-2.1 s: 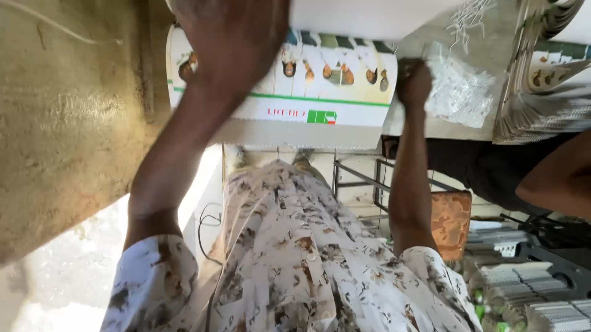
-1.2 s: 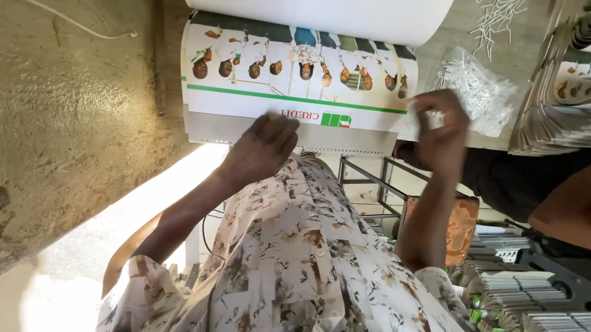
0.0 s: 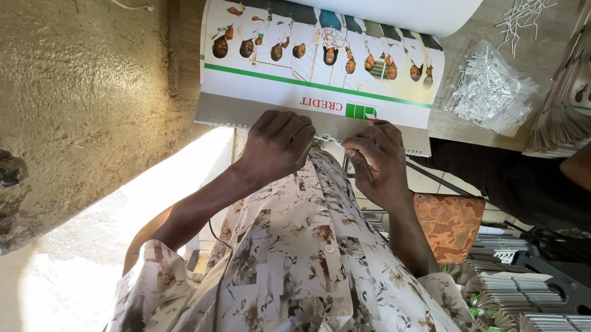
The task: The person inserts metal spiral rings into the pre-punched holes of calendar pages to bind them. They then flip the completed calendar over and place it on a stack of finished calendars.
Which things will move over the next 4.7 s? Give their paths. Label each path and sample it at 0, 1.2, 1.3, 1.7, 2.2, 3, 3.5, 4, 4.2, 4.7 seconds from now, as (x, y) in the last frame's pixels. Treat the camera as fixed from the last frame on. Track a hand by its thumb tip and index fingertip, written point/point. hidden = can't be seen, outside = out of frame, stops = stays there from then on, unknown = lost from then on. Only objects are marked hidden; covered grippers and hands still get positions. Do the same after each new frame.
spiral-bound calendar: (318, 77) (320, 77) (319, 77) (321, 76) (319, 76) (321, 85) (384, 14) (359, 17) (349, 18) (349, 18)
spiral-bound calendar: hidden hidden hidden hidden hidden hidden (334, 82) (334, 82) (334, 82) (313, 69)
white wire hanger hook: (331, 140) (346, 137) (347, 134) (346, 134) (343, 134) (345, 137) hidden hidden hidden hidden
left hand: (312, 130)/(307, 133) (335, 133)/(335, 142) (336, 131)/(337, 141) (325, 127)/(337, 133) (326, 123)/(334, 127) (337, 132)/(338, 132) (323, 85)/(359, 54) unknown
right hand: (351, 145)/(344, 145) (350, 131)/(348, 134) (350, 131)/(349, 134) (353, 130)/(349, 133) (345, 127)/(344, 134) (340, 131)/(347, 131) outside (431, 72)/(428, 71) (446, 74)/(446, 77) (365, 117)/(363, 119)

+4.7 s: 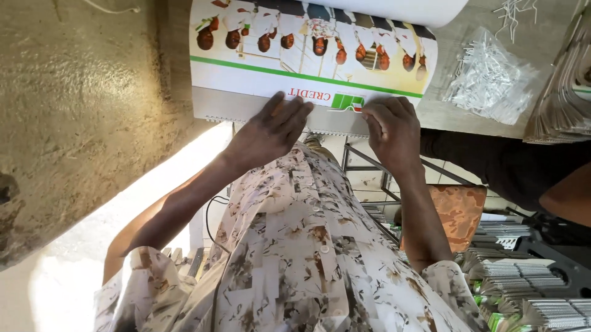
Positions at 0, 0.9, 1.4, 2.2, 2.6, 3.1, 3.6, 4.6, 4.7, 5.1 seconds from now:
spiral-bound calendar: (309, 66) (292, 76) (280, 75) (290, 76) (299, 74) (295, 74) (292, 74) outside outside outside
white wire hanger hook: (349, 109) (331, 134) (313, 132) (338, 132) (336, 130) (333, 125) (333, 122) hidden hidden hidden
left hand: (297, 124)/(305, 120) (294, 119)/(297, 128) (278, 112)/(278, 122) (316, 122)/(319, 135) (312, 119)/(320, 128) (317, 110)/(316, 118) (310, 112)/(319, 116) outside unknown
right hand: (365, 110)/(363, 113) (350, 139)/(344, 140) (330, 134)/(326, 137) (334, 129)/(339, 127) (336, 125)/(335, 127) (337, 121)/(337, 125) (339, 118)/(336, 122) (508, 24)/(515, 25) (517, 4)/outside outside

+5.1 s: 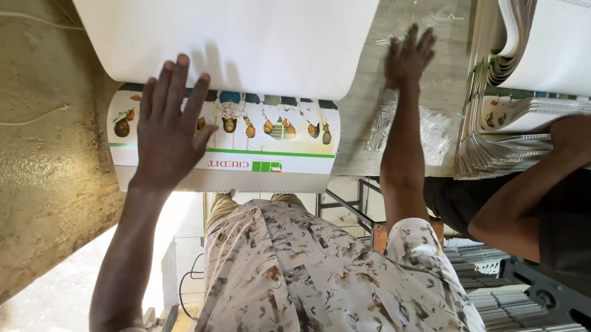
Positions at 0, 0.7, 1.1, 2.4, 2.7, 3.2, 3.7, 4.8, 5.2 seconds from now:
spiral-bound calendar: (231, 46) (225, 2) (225, 2) (100, 183) stops
spiral-bound calendar: (226, 140) (226, 140) (226, 140) (226, 140) (227, 140) (213, 148) stops
white wire hanger hook: hidden hidden hidden hidden (272, 179) (240, 202) (235, 200) (228, 201) (218, 200)
left hand: (221, 125)/(205, 74) (215, 87)/(218, 26) (214, 85)/(219, 24) (220, 130)/(231, 103) (208, 194)/(221, 184) (193, 195)/(197, 202) (192, 198)/(197, 204) (178, 190)/(181, 200) (183, 189)/(184, 197)
right hand: (397, 38)/(418, 24) (436, 1)/outside (372, 12)/outside (313, 141)/(307, 137) (283, 175)/(280, 178) (258, 202)/(253, 204) (249, 203)/(251, 204) (242, 202)/(241, 206) (229, 199)/(228, 203)

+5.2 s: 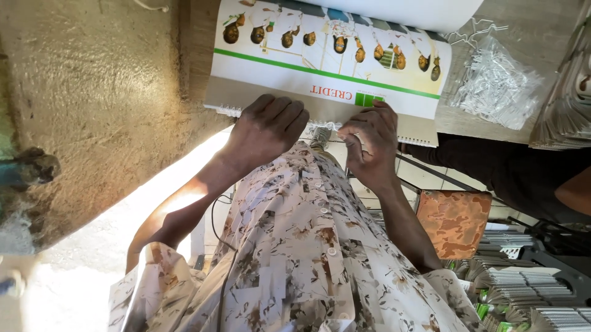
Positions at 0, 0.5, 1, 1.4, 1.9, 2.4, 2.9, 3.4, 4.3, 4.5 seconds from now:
spiral-bound calendar: (326, 66) (334, 62) (332, 62) (330, 63) (332, 64) (333, 64) (343, 63) (354, 48) outside outside
white wire hanger hook: (330, 126) (354, 127) (351, 125) (351, 125) (352, 126) (355, 125) (361, 118) (350, 104) hidden hidden
left hand: (300, 108)/(297, 117) (337, 121)/(336, 130) (338, 122)/(337, 133) (336, 119)/(340, 128) (333, 113)/(336, 125) (342, 114)/(344, 119) (356, 115)/(353, 115) (357, 172)/(362, 162) (303, 116)/(318, 107) (309, 112)/(321, 107)
right hand: (342, 126)/(340, 130) (354, 119)/(357, 121) (352, 120)/(352, 129) (351, 119)/(354, 128) (350, 118)/(352, 126) (353, 118)/(361, 127) (361, 116)/(365, 117) (381, 104)/(375, 93) outside (440, 72)/(436, 74)

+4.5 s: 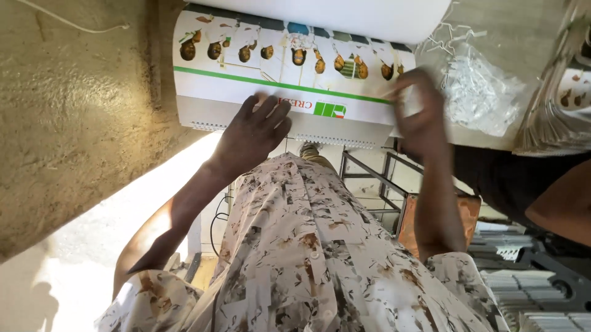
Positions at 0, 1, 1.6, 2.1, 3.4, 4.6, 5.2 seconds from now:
spiral-bound calendar: (291, 78) (289, 82) (289, 81) (285, 78) (290, 77) (293, 77) outside
white wire hanger hook: hidden (313, 142) (314, 140) (294, 140) (312, 137) (324, 136) hidden
left hand: (272, 126)/(283, 120) (265, 130)/(271, 137) (273, 128)/(275, 133) (267, 125)/(268, 133) (292, 130)/(304, 134) (309, 125)/(308, 131) (267, 126)/(293, 123)
right hand: (402, 85)/(397, 87) (325, 145)/(327, 147) (326, 144)/(328, 147) (305, 139)/(303, 143) (316, 129)/(315, 132) (316, 126)/(320, 130) (489, 48)/(489, 54)

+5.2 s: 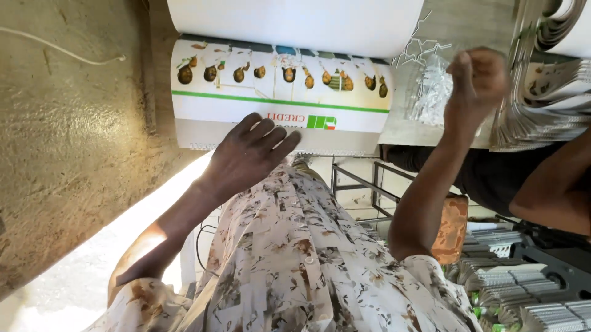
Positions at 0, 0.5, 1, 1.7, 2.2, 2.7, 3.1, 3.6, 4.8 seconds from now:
white wire hanger hook: hidden hidden outside (466, 132) (415, 155) (374, 170) (312, 142) (318, 148) (298, 157)
left hand: (266, 140)/(291, 135) (265, 150)/(276, 135) (260, 146)/(272, 136) (230, 148)/(253, 148) (272, 147)/(273, 147) (285, 74)/(295, 55) (276, 147)/(280, 144) (278, 151)/(277, 152) (261, 139)/(258, 146)
right hand: (458, 56)/(459, 61) outside outside (458, 130)/(466, 127) (415, 156)/(416, 153) (382, 160)/(380, 162) (323, 139)/(321, 140) (331, 147)/(327, 148) (310, 152)/(307, 155)

